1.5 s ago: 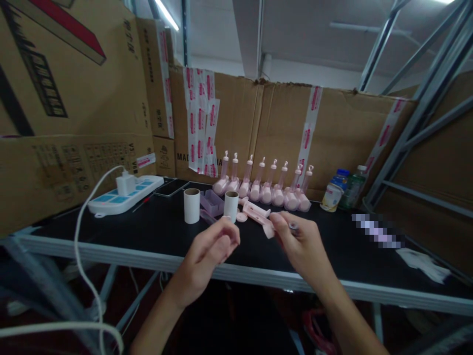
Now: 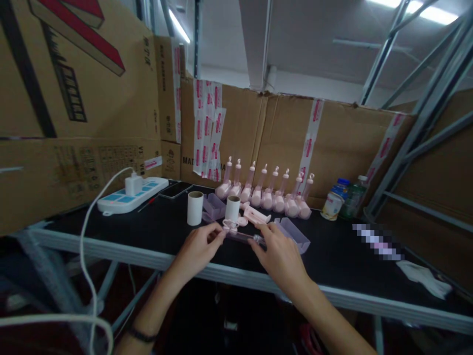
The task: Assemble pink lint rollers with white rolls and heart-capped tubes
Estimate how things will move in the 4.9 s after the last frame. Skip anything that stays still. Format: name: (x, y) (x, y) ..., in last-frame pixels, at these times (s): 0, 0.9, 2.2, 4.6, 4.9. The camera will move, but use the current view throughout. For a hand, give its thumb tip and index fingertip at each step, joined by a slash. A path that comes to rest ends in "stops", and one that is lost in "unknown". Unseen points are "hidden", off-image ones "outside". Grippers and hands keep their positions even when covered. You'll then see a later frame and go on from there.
left hand: (228, 233)/(227, 240) (234, 246)/(239, 254) (236, 238)/(239, 245) (295, 247)/(300, 240) (299, 249)/(306, 248)
right hand: (254, 241)/(255, 229) (317, 247)/(311, 234) (308, 244)/(303, 232) (308, 227)/(300, 225) (310, 226)/(302, 226)

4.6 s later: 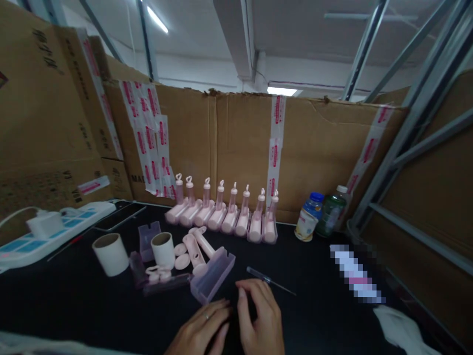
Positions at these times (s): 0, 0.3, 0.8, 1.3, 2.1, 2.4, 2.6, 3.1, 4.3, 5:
pink roller frame: (270, 226) (270, 226) (270, 226) (270, 227) (246, 298) (203, 312) (198, 305) (205, 301) outside outside
white lint roll: hidden hidden hidden hidden (229, 339) (181, 354) (177, 341) (179, 340) outside outside
translucent purple handle tube: (273, 209) (273, 209) (273, 209) (275, 210) (251, 276) (202, 294) (196, 288) (213, 288) hidden outside
pink heart cap: (276, 196) (276, 196) (276, 196) (277, 197) (260, 249) (205, 265) (198, 261) (225, 267) hidden hidden
left hand: (224, 325)/(237, 309) (217, 343)/(234, 332) (196, 346)/(212, 347) (197, 336)/(213, 327) (186, 331)/(198, 315) outside/(173, 298) (162, 352)/(173, 295) (167, 349)/(176, 308) outside outside
right hand: (244, 294)/(235, 291) (245, 295)/(238, 291) (251, 277)/(252, 285) (267, 225)/(274, 221) (246, 336)/(245, 310) (197, 354)/(195, 326) (187, 348)/(189, 318) (201, 338)/(204, 313) outside/(243, 330) (247, 334)/(248, 303)

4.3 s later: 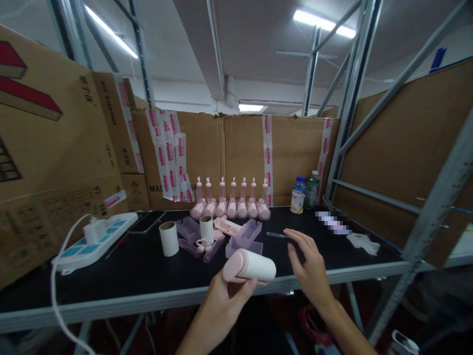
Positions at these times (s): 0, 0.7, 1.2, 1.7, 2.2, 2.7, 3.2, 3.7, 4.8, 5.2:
pink roller frame: (242, 278) (219, 272) (267, 278) (273, 279) (273, 280) (267, 273) (256, 278) hidden (235, 326) (277, 273)
white lint roll: (255, 266) (221, 253) (267, 260) (256, 283) (253, 291) (247, 287) (242, 292) (244, 298) (214, 282) (179, 271)
translucent purple handle tube: hidden (215, 310) (274, 309) hidden hidden hidden hidden hidden hidden (277, 311)
pink heart cap: hidden (214, 341) (279, 341) hidden hidden hidden hidden hidden hidden hidden
left hand: (258, 279)/(258, 282) (214, 255)/(221, 273) (251, 270)/(246, 258) (266, 294)/(260, 272) (258, 296)/(255, 275) (251, 291)/(249, 273) (245, 294)/(244, 276) (247, 302)/(245, 281) (225, 276)/(225, 281) (176, 251)/(190, 255)
right hand: (290, 250)/(283, 235) (284, 240)/(279, 232) (294, 258)/(280, 250) (264, 295)/(256, 263) (260, 270)/(266, 279) (254, 272)/(251, 268) (250, 281)/(244, 289) (255, 287)/(245, 289) (244, 267)/(253, 298) (288, 239)/(295, 262)

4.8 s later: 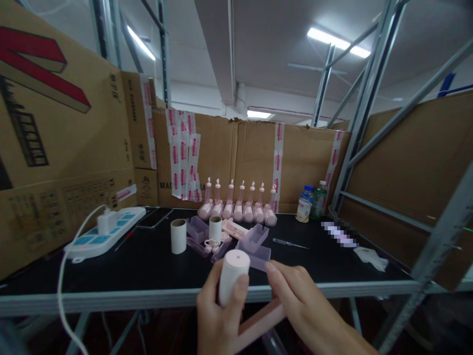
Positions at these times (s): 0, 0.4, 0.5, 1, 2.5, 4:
pink roller frame: (259, 323) (295, 276) (309, 236) (293, 231) (289, 234) (295, 239)
white lint roll: (234, 279) (196, 266) (201, 265) (220, 264) (224, 267) (243, 317)
translucent purple handle tube: hidden (304, 310) (309, 263) (304, 227) (297, 229) (301, 233)
pink heart cap: hidden hidden (314, 288) hidden (301, 226) (306, 230)
round pink end cap: (237, 258) hidden hidden hidden hidden (261, 314)
left hand: (246, 274)/(243, 279) (196, 245)/(206, 251) (201, 245)/(208, 253) (230, 256)/(230, 260) (233, 255)/(230, 247) (256, 334)/(250, 323)
right hand: (265, 266)/(273, 298) (309, 242)/(313, 267) (324, 223)/(325, 241) (296, 239)/(294, 238) (293, 248)/(288, 244) (269, 328)/(247, 301)

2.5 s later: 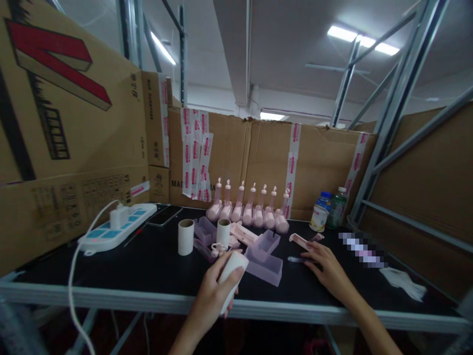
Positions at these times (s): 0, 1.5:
pink roller frame: (304, 244) (315, 253)
white lint roll: (231, 276) (251, 341)
translucent purple handle tube: (314, 240) (323, 247)
pink heart cap: (319, 237) (330, 244)
left hand: (242, 265)/(239, 254) outside/(259, 349)
right hand: (307, 260)/(302, 255) outside/(256, 322)

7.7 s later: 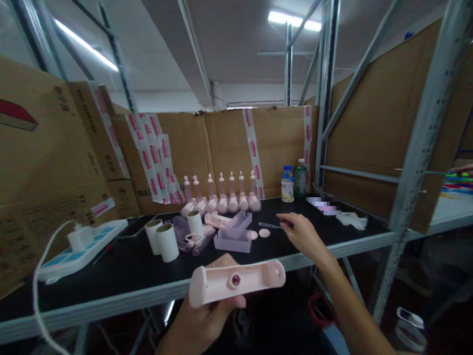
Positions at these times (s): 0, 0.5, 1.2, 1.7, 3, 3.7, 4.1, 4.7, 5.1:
clear-handled screwdriver: (272, 226) (274, 231) (279, 235) (247, 261) (269, 236) (262, 278) (289, 261) hidden hidden
pink roller frame: (238, 281) (237, 289) (237, 277) (234, 275) (265, 220) stops
translucent purple handle tube: hidden hidden hidden (229, 299) (228, 242) (237, 272) hidden hidden hidden
pink heart cap: hidden hidden hidden hidden (257, 235) (245, 267) (262, 268) hidden hidden
left hand: (241, 293)/(240, 289) (239, 301)/(241, 303) (236, 293)/(239, 285) (216, 270)/(230, 279) (219, 249)/(214, 246) (243, 277)/(244, 280) (241, 287)/(239, 306) (201, 258)/(209, 251) (209, 229)/(204, 237)
right hand: (283, 223)/(275, 217) (280, 231)/(277, 232) (262, 241)/(258, 232) (223, 268)/(229, 280) (243, 236)/(246, 243) (236, 260)/(250, 275) (256, 244)/(267, 275) (269, 229)/(275, 230) (271, 228)/(274, 228)

